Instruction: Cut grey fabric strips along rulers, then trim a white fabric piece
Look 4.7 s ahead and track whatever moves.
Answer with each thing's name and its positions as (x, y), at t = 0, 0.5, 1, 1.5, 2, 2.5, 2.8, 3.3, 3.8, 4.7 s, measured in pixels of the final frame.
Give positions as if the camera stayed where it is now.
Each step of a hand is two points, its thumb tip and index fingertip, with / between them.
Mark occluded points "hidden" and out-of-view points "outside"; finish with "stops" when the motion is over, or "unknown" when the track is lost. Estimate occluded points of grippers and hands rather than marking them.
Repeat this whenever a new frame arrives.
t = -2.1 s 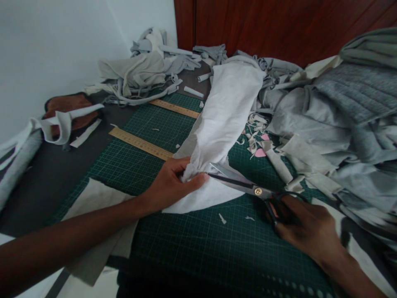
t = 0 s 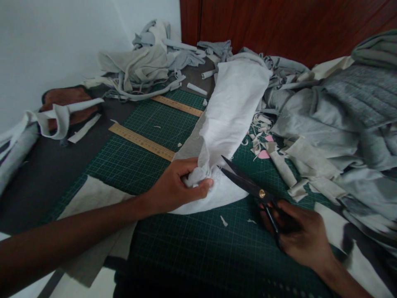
black tailor's scissors: (262, 194) (265, 192) (261, 199) (258, 191) (266, 193) outside (291, 179) (284, 191) (263, 211) (263, 207)
long white fabric piece: (221, 139) (220, 139) (220, 141) (221, 143) (220, 142) (226, 146) (227, 148) (226, 146) (225, 146) (226, 149)
left hand: (209, 181)/(196, 189) (209, 181)/(198, 189) (206, 182)/(196, 191) (209, 183)/(193, 196) (209, 185)/(195, 196) (210, 195)/(194, 204) (212, 190)/(192, 201) (209, 188)/(202, 195) (211, 187)/(203, 198) (210, 190)/(200, 201)
right hand: (269, 221)/(270, 221) (264, 222)/(267, 225) (262, 228)/(264, 227) (260, 225)/(269, 229) (264, 229)/(275, 231) (335, 199)/(341, 202) (285, 203)/(286, 201) (279, 210)/(287, 213) (283, 241)/(286, 231) (274, 243)/(294, 239)

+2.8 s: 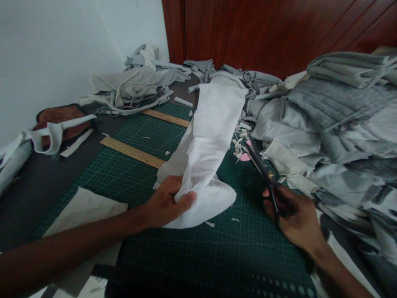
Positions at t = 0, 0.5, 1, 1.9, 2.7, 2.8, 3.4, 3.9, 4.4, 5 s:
black tailor's scissors: (267, 178) (262, 190) (246, 210) (246, 207) (248, 209) (249, 209) (250, 206) (295, 172) (252, 198) (245, 204)
left hand: (194, 192)/(176, 204) (190, 190)/(184, 197) (190, 190)/(184, 200) (190, 192)/(182, 203) (194, 195)/(186, 203) (195, 196)/(187, 204) (191, 195)/(178, 206) (194, 197)/(180, 208) (188, 190)/(172, 203) (190, 191)/(176, 204)
right hand: (264, 201)/(264, 198) (259, 207)/(266, 210) (263, 236)/(267, 228) (256, 240)/(274, 234) (257, 247)/(268, 240) (256, 245)/(268, 240) (253, 246)/(259, 239) (283, 206)/(284, 211) (261, 224)/(267, 221) (257, 228)/(261, 224)

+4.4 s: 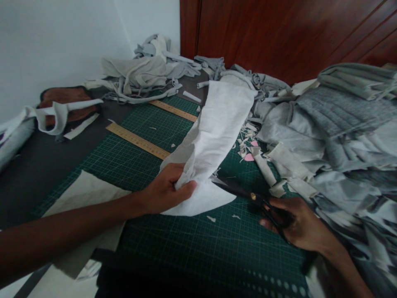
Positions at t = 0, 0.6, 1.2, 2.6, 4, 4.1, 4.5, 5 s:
black tailor's scissors: (253, 197) (246, 202) (247, 202) (266, 188) (247, 203) (245, 204) (246, 201) (248, 200)
left hand: (194, 181)/(178, 193) (197, 183)/(182, 195) (198, 184)/(185, 195) (199, 185)/(186, 195) (192, 190)/(193, 198) (191, 189)/(192, 198) (196, 192)/(195, 197) (195, 193)/(197, 197)
right hand: (260, 223)/(266, 220) (256, 226)/(260, 223) (253, 226)/(263, 226) (261, 212)/(269, 217) (265, 217)/(262, 219) (269, 219)/(262, 219) (268, 217)/(259, 215) (271, 215)/(265, 215)

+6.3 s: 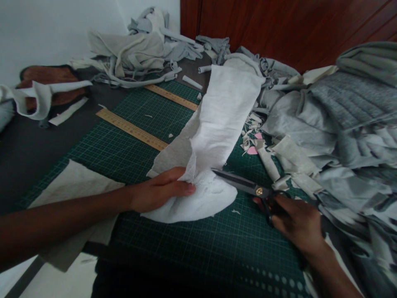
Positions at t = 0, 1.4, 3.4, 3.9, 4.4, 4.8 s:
black tailor's scissors: (259, 191) (272, 161) (299, 178) stops
long white fabric piece: (209, 144) (210, 138) (214, 136) (216, 142) (218, 148) (215, 151)
left hand: (194, 187)/(193, 193) (189, 155)/(183, 170) (166, 120)/(159, 149) (180, 134)/(178, 150) (194, 152)/(197, 163) (190, 145)/(196, 159)
right hand: (274, 207)/(267, 208) (271, 185)/(281, 187) (269, 147)/(254, 148) (261, 150)/(258, 147) (219, 180)/(219, 159) (237, 171)/(233, 174)

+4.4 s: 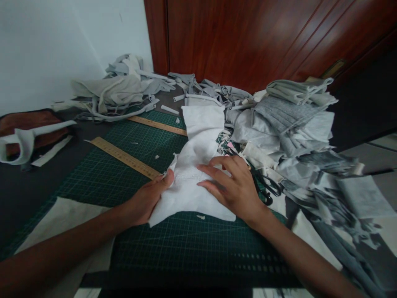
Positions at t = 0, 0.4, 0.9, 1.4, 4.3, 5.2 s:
left hand: (180, 168)/(184, 177) (176, 163)/(183, 174) (170, 157)/(181, 168) (170, 154)/(182, 164) unknown
right hand: (202, 186)/(198, 170) (212, 175)/(210, 179) (289, 126)/(274, 136) (213, 174)/(213, 170) (220, 174)/(220, 169) (220, 193)/(218, 194)

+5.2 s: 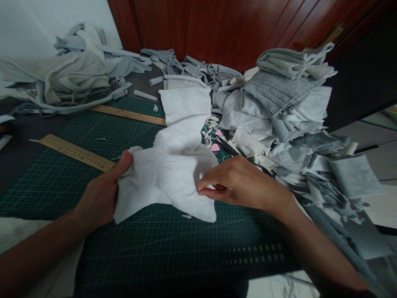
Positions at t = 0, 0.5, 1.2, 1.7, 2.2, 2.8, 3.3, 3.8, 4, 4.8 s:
long white fabric piece: (176, 157) (175, 159) (173, 162) (177, 162) (174, 164) (170, 166) (175, 165) (179, 163) (179, 163) (175, 163)
right hand: (204, 192)/(202, 193) (243, 138)/(239, 124) (175, 193)/(172, 180) (190, 175)/(191, 178) (221, 139)/(217, 131) (179, 177)/(184, 170) (193, 170)/(200, 178) (200, 159)/(206, 174) (196, 162)/(204, 177) (177, 188)/(175, 183)

